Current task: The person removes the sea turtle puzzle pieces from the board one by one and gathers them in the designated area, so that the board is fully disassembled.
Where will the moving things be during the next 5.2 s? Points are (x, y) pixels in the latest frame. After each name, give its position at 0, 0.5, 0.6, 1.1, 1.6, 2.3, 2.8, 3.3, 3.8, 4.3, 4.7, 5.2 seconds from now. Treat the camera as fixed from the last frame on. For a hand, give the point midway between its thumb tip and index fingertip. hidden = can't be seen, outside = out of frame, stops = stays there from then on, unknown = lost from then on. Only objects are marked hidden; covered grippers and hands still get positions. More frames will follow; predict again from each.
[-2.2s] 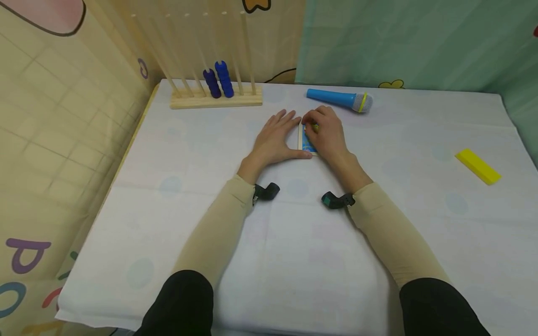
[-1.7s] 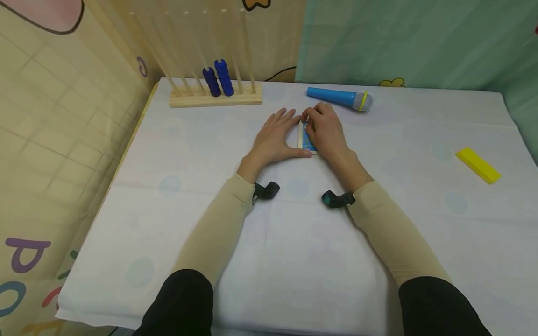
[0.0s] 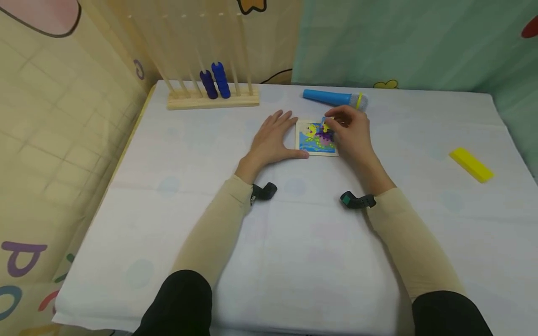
blue puzzle piece with yellow turtle face: (324, 126) (348, 129) (347, 129) hidden hidden (350, 129) stops
blue puzzle piece with yellow patch: (316, 129) (316, 129) (316, 129) (316, 129) (316, 129) (316, 129) (316, 129) (316, 129) (316, 128) (319, 127) (318, 126) (330, 118)
right hand: (325, 114) (350, 118) (352, 118) (346, 116) (333, 116) (306, 126) (307, 125) (306, 125) (306, 124) (310, 123) (312, 125) (328, 113)

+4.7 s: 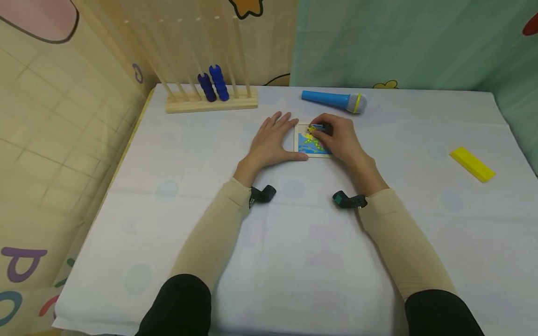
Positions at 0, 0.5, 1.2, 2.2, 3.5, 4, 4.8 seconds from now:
blue puzzle piece with yellow patch: (316, 128) (329, 120) (366, 130) stops
blue corner puzzle piece with purple tab: (326, 131) (326, 131) (326, 131) hidden (327, 129) (332, 128) (387, 131)
right hand: (311, 127) (326, 115) (368, 121) (321, 130) (321, 129) (335, 117) (389, 118)

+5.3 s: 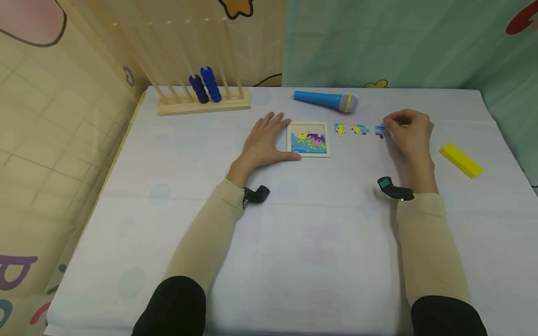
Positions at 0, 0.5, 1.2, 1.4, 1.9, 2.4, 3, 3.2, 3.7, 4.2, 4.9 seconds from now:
blue edge puzzle piece with yellow flipper: (298, 140) (298, 140) (298, 140) (298, 140) (298, 140) (298, 140) (297, 137) (297, 137) (298, 136) (319, 133) (342, 145)
right hand: (387, 114) (353, 113) (308, 130) (304, 133) (298, 135) (297, 135) (298, 133) (299, 132) (300, 128) (323, 126) (346, 134)

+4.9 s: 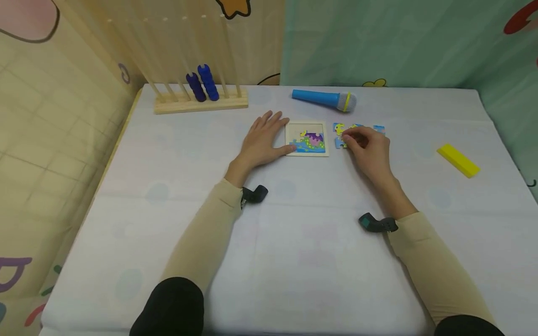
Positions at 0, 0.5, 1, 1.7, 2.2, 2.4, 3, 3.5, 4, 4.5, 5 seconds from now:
yellow, green and purple puzzle piece: (308, 139) (308, 139) (308, 139) (308, 139) (307, 136) (307, 136) (308, 132) (309, 134) (334, 134) (359, 142) (359, 144)
right hand: (345, 134) (344, 132) (317, 125) (302, 133) (302, 133) (302, 132) (303, 127) (310, 122) (338, 121) (364, 132) (367, 132)

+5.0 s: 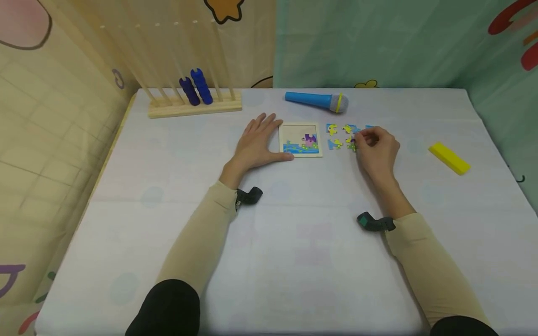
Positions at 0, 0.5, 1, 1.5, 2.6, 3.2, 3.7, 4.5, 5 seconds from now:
puzzle piece with purple and pink shell: (310, 139) (310, 139) (310, 139) (310, 139) (310, 139) (311, 138) (310, 136) (311, 136) (320, 131)
right hand: (359, 132) (342, 129) (309, 130) (303, 136) (303, 137) (303, 136) (304, 134) (303, 134) (316, 125)

